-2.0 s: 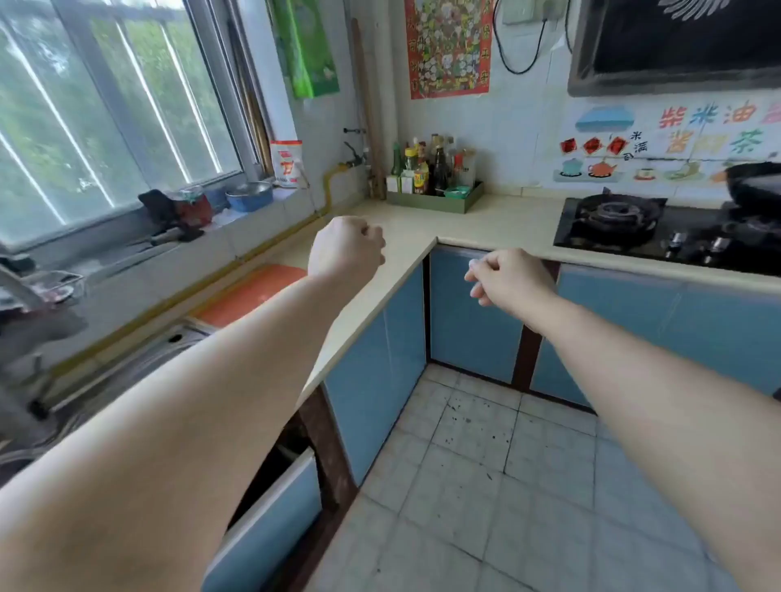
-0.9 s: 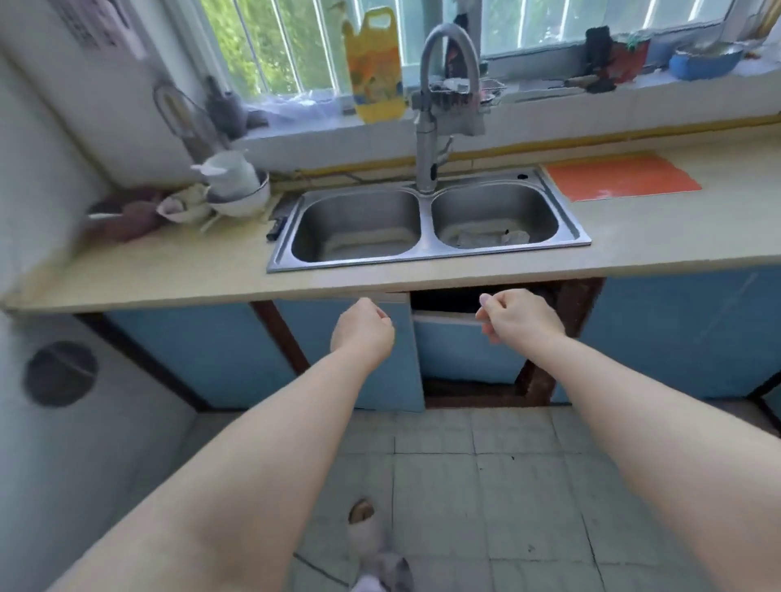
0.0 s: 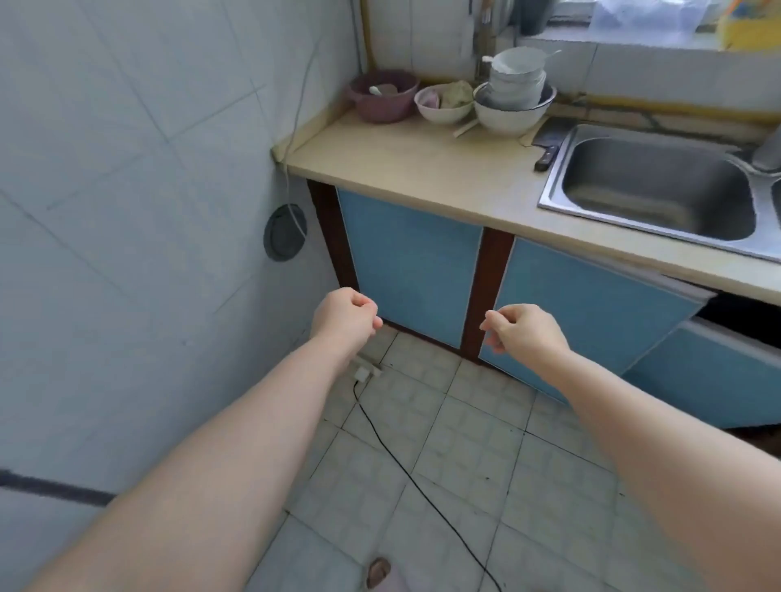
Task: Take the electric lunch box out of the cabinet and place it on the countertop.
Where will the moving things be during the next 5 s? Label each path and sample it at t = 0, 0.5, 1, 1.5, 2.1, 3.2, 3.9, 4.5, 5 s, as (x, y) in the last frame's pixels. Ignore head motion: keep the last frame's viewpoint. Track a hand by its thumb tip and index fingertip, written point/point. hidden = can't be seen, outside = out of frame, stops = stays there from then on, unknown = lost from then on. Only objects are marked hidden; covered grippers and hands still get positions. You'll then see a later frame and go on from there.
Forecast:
blue cabinet door: (411, 269) (411, 269) (411, 269) (409, 253) (378, 262) (327, 277) (335, 277) stops
left hand: (360, 304)/(373, 306) (391, 264)/(385, 261) (414, 265)/(413, 261) (420, 276)/(417, 271) (408, 247)/(397, 266) (294, 284)/(284, 268) (394, 286)/(397, 279) (396, 266)/(399, 261) (394, 263)/(398, 259)
right hand: (492, 309)/(482, 329) (473, 267)/(467, 267) (467, 266)/(480, 256) (471, 275)/(478, 261) (424, 319)/(420, 306) (408, 306)/(396, 298) (448, 293)/(441, 286) (442, 271)/(450, 257) (454, 264)/(465, 262)

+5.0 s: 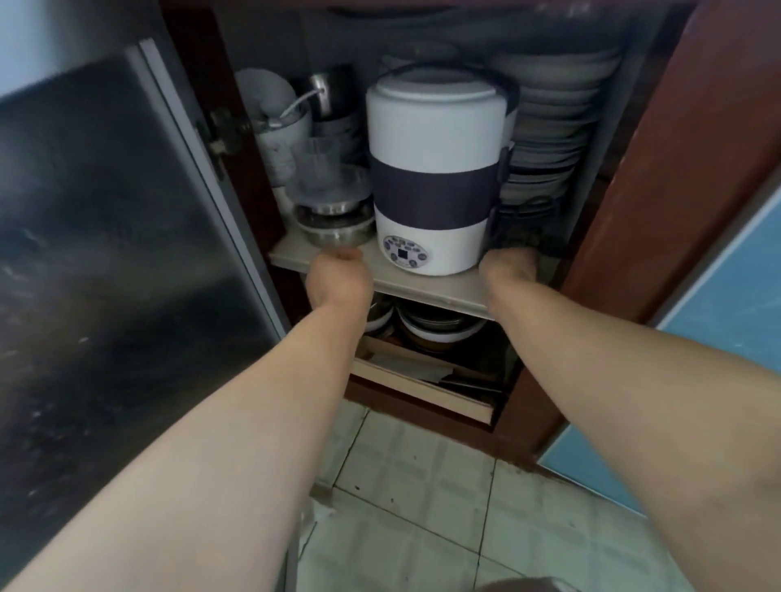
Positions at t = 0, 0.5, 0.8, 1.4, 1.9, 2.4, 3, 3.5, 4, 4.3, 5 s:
white and purple electric lunch box: (437, 173) (437, 173) (437, 173) (437, 173) (437, 173) (441, 171) (430, 174) (377, 221) (330, 178) hidden hidden
gray power cord: (522, 234) (498, 254) (488, 281) (492, 313) (507, 293) (509, 222) (501, 223) (472, 282) (613, 255) hidden hidden
left hand: (347, 262)/(358, 252) (351, 254)/(366, 245) (381, 260)/(388, 264) (462, 314)/(466, 307) (443, 275)/(443, 285) (375, 168)/(402, 191) (346, 147)/(384, 182) (282, 203)/(312, 225) (112, 204)/(230, 262) unknown
right hand: (494, 260)/(514, 254) (504, 230)/(500, 238) (499, 276)/(487, 288) (498, 286)/(480, 315) (477, 261)/(477, 272) (503, 197)/(489, 212) (488, 183)/(468, 204) (467, 226)/(448, 257) (531, 203)/(462, 281) unknown

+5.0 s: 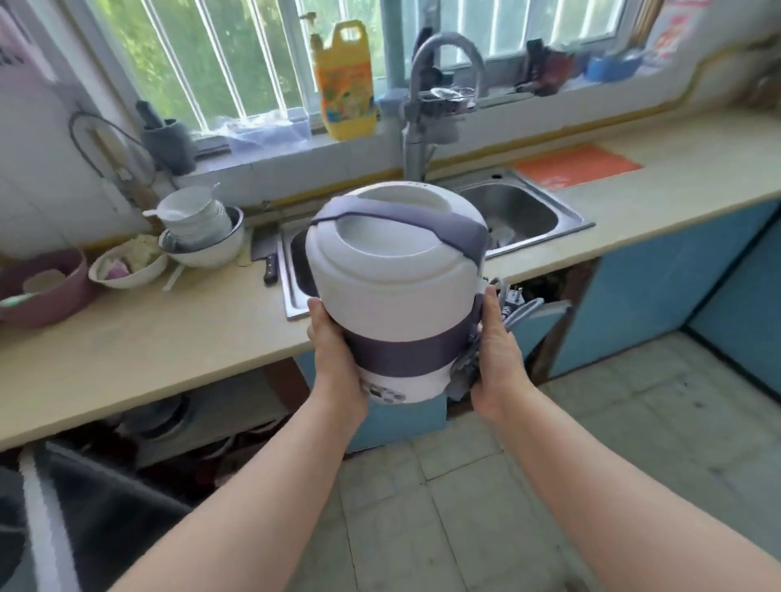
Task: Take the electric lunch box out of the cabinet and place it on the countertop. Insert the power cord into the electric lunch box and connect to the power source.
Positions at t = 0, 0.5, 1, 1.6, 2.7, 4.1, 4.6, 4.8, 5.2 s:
white and purple electric lunch box: (398, 293) (711, 169) outside outside outside outside outside stops
gray power cord: (500, 327) outside outside outside outside outside outside stops
left hand: (314, 293)/(341, 299) (635, 147)/(628, 174) outside/(776, 110) outside outside outside outside outside outside
right hand: (479, 286)/(456, 307) outside/(765, 182) outside outside outside outside outside outside outside

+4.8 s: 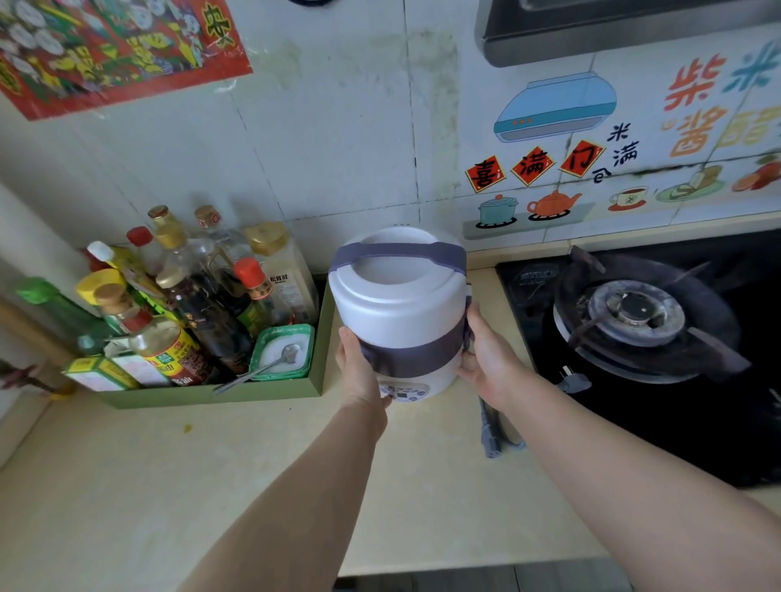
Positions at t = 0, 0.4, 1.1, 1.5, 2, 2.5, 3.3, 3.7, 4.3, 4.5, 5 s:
gray power cord: (500, 421) (500, 421) (527, 402) (522, 420) (384, 442) (271, 486) (269, 487) (223, 482) (232, 485) (218, 518) outside
left hand: (344, 328)/(355, 336) (413, 376)/(416, 390) (546, 410)/(485, 414) (491, 437)/(495, 444) (359, 487)/(377, 496) (162, 497)/(153, 484) (132, 471)/(119, 473) (141, 444)/(152, 433) outside outside outside
right hand: (469, 299)/(452, 308) (536, 373)/(522, 362) (607, 436)/(596, 424) (583, 427)/(564, 419) (421, 495)/(403, 448) (365, 502)/(370, 538) (372, 470)/(383, 476) (225, 451)/(223, 454) (383, 448)/(373, 449) (354, 460)/(349, 458) (264, 510)/(287, 463)

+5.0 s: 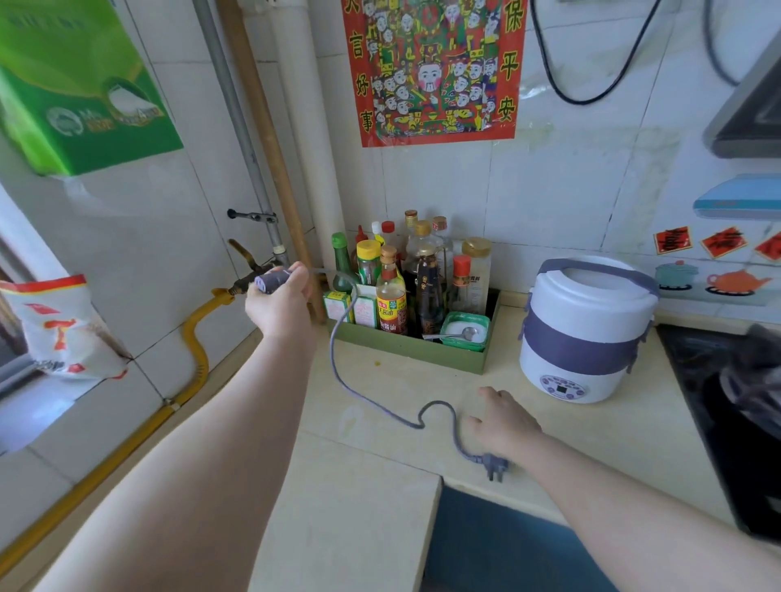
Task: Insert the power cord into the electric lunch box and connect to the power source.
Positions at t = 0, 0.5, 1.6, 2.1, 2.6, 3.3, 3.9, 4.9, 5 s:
white and purple electric lunch box: (586, 330) (586, 330) (586, 330) (582, 323) (606, 346) (637, 354) (629, 351) (652, 354) (650, 355)
gray power cord: (384, 411) (435, 406) (485, 403) (487, 403) (464, 370) (512, 390) (515, 410) (495, 389) (499, 389)
left hand: (304, 272)/(288, 270) (441, 329)/(444, 332) (513, 302)/(523, 305) (529, 306)/(531, 306) (539, 342)/(545, 344) (552, 346)/(569, 362) (554, 335)/(565, 338) (547, 365)/(550, 367) (553, 366)/(557, 373)
right hand: (469, 409)/(480, 391) (554, 420)/(552, 402) (635, 347)/(620, 347) (645, 333)/(632, 342) (688, 346)/(666, 354) (709, 362)/(680, 364) (698, 365)/(673, 369) (725, 308)/(726, 294) (691, 308)/(697, 278)

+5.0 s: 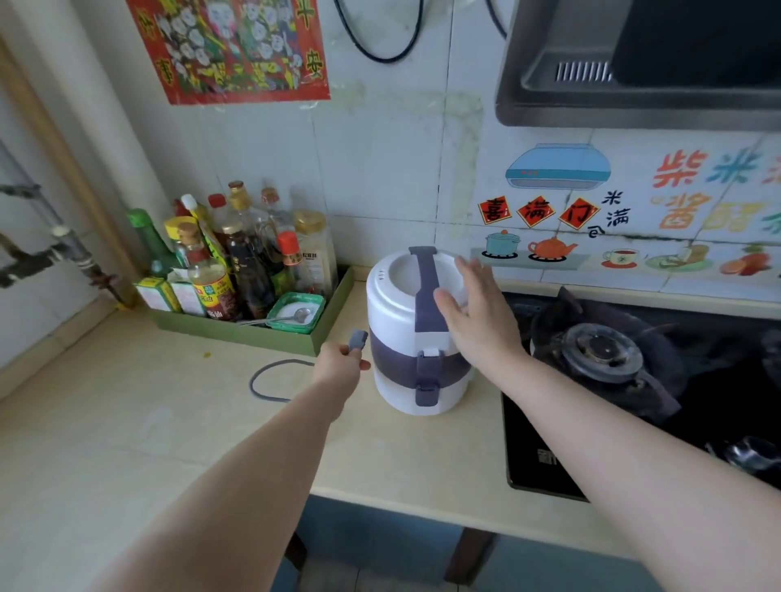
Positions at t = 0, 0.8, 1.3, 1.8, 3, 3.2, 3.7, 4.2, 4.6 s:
gray power cord: (293, 376) (283, 390) (288, 391) (287, 388) (303, 407) (303, 407) (297, 400) (304, 393) (300, 388)
left hand: (352, 347)/(357, 353) (333, 365)/(326, 372) (352, 393)/(354, 381) (335, 381)/(341, 366) (373, 389)/(372, 382) (378, 387)/(376, 382) (376, 384)/(369, 386) (369, 385)/(369, 391) (366, 384)/(371, 385)
right hand: (442, 283)/(458, 250) (379, 297)/(386, 258) (368, 302)/(388, 251) (375, 307)/(386, 256) (383, 284)/(398, 252) stops

